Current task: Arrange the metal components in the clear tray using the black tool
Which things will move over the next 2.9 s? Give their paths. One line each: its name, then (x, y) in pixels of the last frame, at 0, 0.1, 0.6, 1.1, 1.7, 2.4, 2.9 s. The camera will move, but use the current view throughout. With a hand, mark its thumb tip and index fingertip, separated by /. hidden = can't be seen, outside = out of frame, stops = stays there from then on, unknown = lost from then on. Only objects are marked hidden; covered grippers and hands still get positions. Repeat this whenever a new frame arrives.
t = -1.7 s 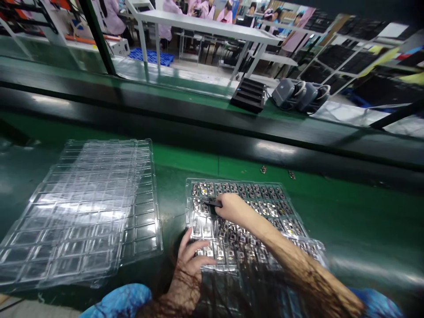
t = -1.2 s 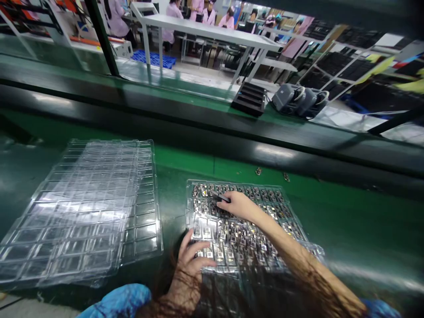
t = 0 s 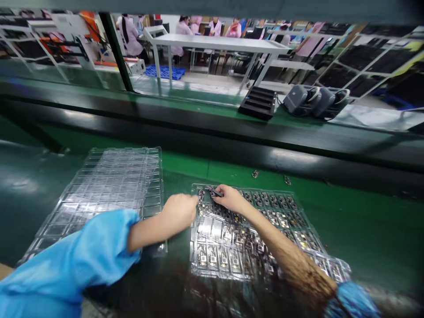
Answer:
black tweezers tool: (216, 193) (214, 191) (203, 187) (203, 194) (220, 203) (221, 216) (219, 211)
left hand: (190, 206)/(191, 209) (197, 194)/(193, 192) (190, 188)/(192, 185) (196, 197)/(192, 194) (195, 214)/(190, 206) (192, 215)/(188, 204) (188, 211)/(187, 212)
right hand: (215, 198)/(216, 195) (213, 195)/(215, 193) (204, 191)/(208, 190) (204, 195)/(204, 197) (217, 204)/(220, 207) (218, 220)/(222, 219) (216, 216)/(217, 214)

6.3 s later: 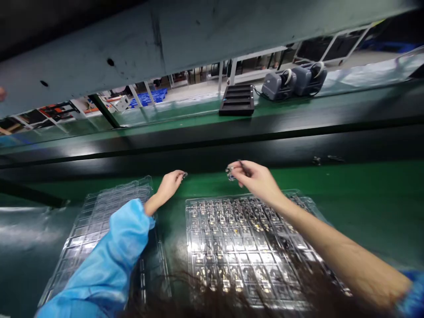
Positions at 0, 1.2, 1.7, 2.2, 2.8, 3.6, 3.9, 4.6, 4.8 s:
black tweezers tool: (244, 168) (205, 211) (300, 155) (267, 182) (211, 228) (203, 240) (189, 233) (280, 169) (264, 186)
small metal component: (184, 175) (194, 212) hidden hidden hidden hidden hidden hidden hidden
small metal component: (298, 172) (298, 172) (235, 166) (222, 190) (194, 239) hidden hidden hidden hidden
small metal component: (317, 161) (317, 161) (296, 157) hidden hidden hidden hidden hidden hidden
left hand: (182, 176)/(184, 175) (188, 219)/(194, 217) (228, 166)/(219, 164) (217, 165)/(218, 164) (185, 238)/(187, 235) (186, 262)/(195, 254) (189, 265)/(195, 254) (184, 227)/(190, 220) (193, 226)/(195, 222)
right hand: (231, 172)/(229, 168) (209, 210)/(209, 205) (297, 158)/(296, 156) unknown

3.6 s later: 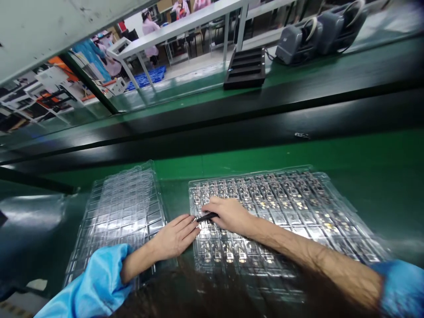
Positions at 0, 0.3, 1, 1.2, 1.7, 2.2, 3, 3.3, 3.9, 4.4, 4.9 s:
black tweezers tool: (207, 217) (193, 212) (289, 143) (270, 163) (217, 219) (225, 205) (394, 130) (390, 131) (303, 172) (230, 206) (233, 204)
small metal component: (301, 135) (301, 135) (301, 135) (301, 135) (301, 135) (301, 135) (259, 136) (251, 136) (262, 253) hidden hidden
left hand: (191, 238)/(200, 230) (194, 240)/(200, 230) (188, 206)/(193, 200) (197, 205)/(199, 202) (195, 232)/(202, 223) (188, 209)/(195, 204) (253, 139)/(253, 134) (244, 141)/(242, 138) (225, 221)/(216, 222) (215, 210)/(216, 204) (217, 228)/(226, 224)
right hand: (212, 214)/(203, 211) (202, 209)/(197, 211) (275, 151)/(272, 151) (260, 167)/(256, 166) (219, 220)/(225, 224) (234, 206)/(231, 205) (375, 135)/(383, 138) (368, 138)/(375, 139) unknown

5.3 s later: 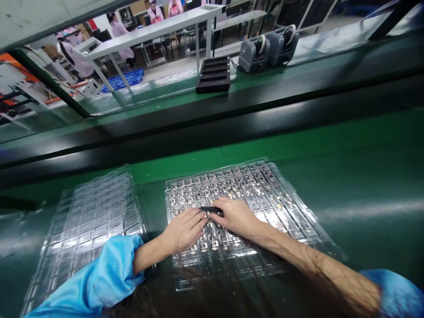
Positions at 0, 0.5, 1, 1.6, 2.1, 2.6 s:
black tweezers tool: (211, 210) (225, 219) (220, 218) (228, 201) (225, 206) (307, 209)
left hand: (204, 233)/(207, 219) (198, 220)/(203, 211) (197, 226)/(203, 217) (197, 224)/(204, 216) (197, 222)/(203, 215) (171, 232)/(165, 241)
right hand: (212, 212)/(217, 212) (224, 221)/(228, 224) (220, 222)/(223, 226) (224, 206)/(233, 212) (218, 211)/(226, 218) (301, 208)/(301, 201)

